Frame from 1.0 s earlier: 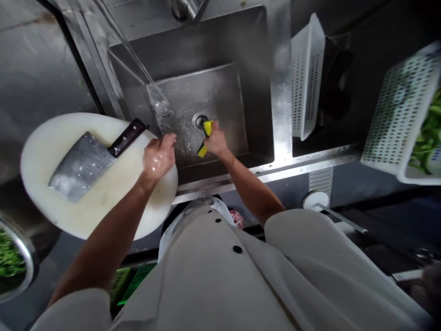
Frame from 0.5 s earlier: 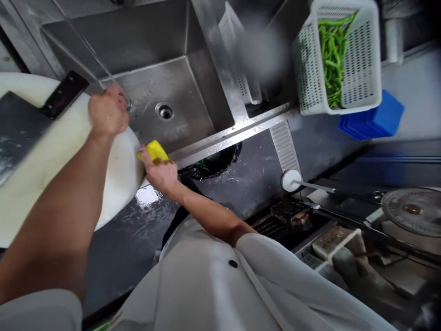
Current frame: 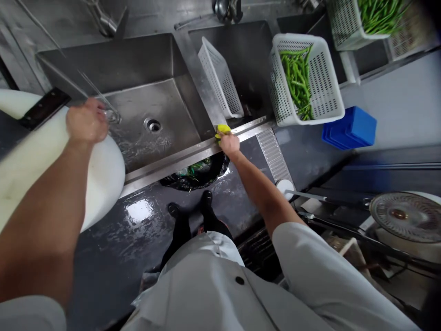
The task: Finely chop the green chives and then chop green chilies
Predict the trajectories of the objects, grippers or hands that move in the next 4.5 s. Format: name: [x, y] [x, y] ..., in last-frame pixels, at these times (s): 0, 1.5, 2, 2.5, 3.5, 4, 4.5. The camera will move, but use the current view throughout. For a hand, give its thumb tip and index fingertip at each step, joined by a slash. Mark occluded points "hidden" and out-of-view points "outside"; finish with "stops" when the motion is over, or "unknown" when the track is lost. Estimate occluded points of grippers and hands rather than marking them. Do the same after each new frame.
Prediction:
yellow and green sponge: [223, 131] hidden hidden hidden [160, 78] [158, 94] [158, 94]
empty white plastic basket: [220, 79] [220, 79] [220, 79] [220, 79] [220, 79] [228, 65] [202, 85]
left hand: [102, 114]/[100, 109] [100, 128]/[110, 125] [101, 130]/[110, 124] [101, 129]/[111, 124] [100, 130]/[106, 125] [98, 122]/[100, 120] [109, 129]/[116, 127]

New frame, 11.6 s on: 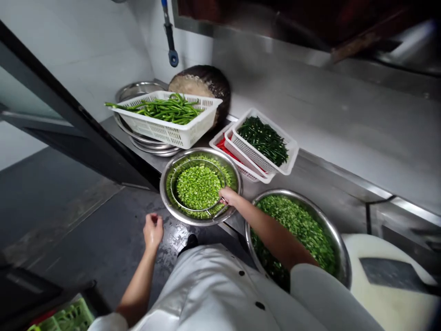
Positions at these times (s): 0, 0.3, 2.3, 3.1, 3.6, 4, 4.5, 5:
two-handled steel colander of chopped chilies: [198, 185] [197, 185] [250, 222] [384, 316] outside outside outside outside
left hand: [160, 215]/[158, 215] [157, 230]/[157, 232] [195, 180]/[192, 188] unknown
right hand: [215, 194]/[216, 192] [224, 197]/[227, 193] [281, 271]/[288, 275] outside outside outside outside outside

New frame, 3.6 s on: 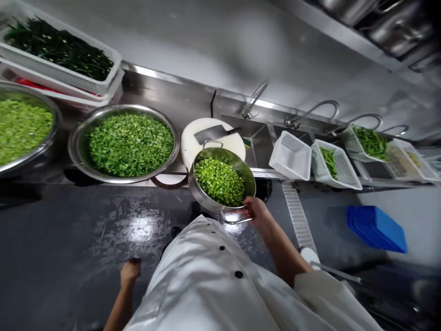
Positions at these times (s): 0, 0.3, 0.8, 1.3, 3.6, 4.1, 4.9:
two-handled steel colander of chopped chilies: [222, 179] [263, 176] [283, 161] [272, 167] hidden [233, 153] [233, 153]
left hand: [139, 259]/[141, 266] [157, 226]/[157, 238] [247, 139]/[246, 139] [257, 116]/[258, 114] unknown
right hand: [241, 203]/[245, 201] [280, 193]/[283, 191] [302, 171]/[306, 174] [302, 170]/[296, 165] unknown

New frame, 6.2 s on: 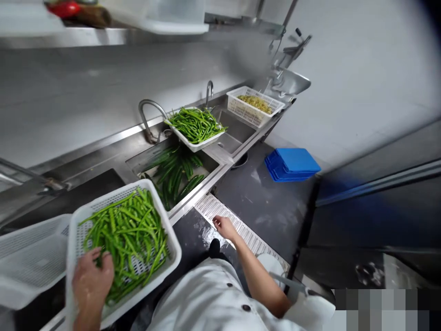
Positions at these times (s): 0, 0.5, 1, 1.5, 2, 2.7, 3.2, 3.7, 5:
white basket partly filled with green chilies: [123, 246] [135, 228] stops
white basket heaped with green chilies: [195, 127] [195, 127] [198, 127] [219, 143] [220, 141] [219, 145] stops
bunch of long green chilies: hidden hidden hidden hidden hidden hidden hidden [220, 122] [219, 156]
left hand: [111, 249]/[108, 247] [196, 152]/[195, 155] [202, 149]/[203, 151] [229, 168]/[229, 170] [242, 146]/[238, 146] [229, 140]/[224, 141] [220, 131]/[220, 133] [227, 125]/[224, 127] [224, 155]/[220, 158]
right hand: [217, 223]/[213, 224] [234, 171]/[234, 172] [227, 133]/[229, 132] [252, 144]/[254, 144] [239, 127]/[245, 127] [245, 138]/[242, 140] [241, 137]/[239, 137] [255, 122]/[253, 123] [220, 141]/[214, 136]

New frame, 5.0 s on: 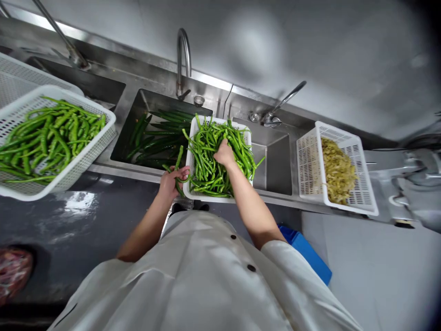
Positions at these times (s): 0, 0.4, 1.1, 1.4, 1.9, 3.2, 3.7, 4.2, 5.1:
bunch of long green chilies: [178, 168] [197, 163] [173, 135] [180, 158] [184, 164] [202, 144] [225, 132] [209, 141] [164, 116]
left hand: [183, 174]/[177, 170] [209, 155]/[206, 158] [185, 151]/[181, 148] [191, 171]/[186, 169] [194, 175]/[192, 176] [215, 160]/[212, 154] [237, 158]/[229, 137] [216, 157]/[216, 151] [171, 117]/[173, 117]
right hand: [217, 156]/[221, 145] [224, 157]/[227, 147] [227, 161]/[221, 160] [221, 169]/[220, 165] [207, 158]/[211, 151] [231, 143]/[234, 138] [236, 138]/[238, 127] [268, 125]/[268, 125] [227, 173]/[222, 177]

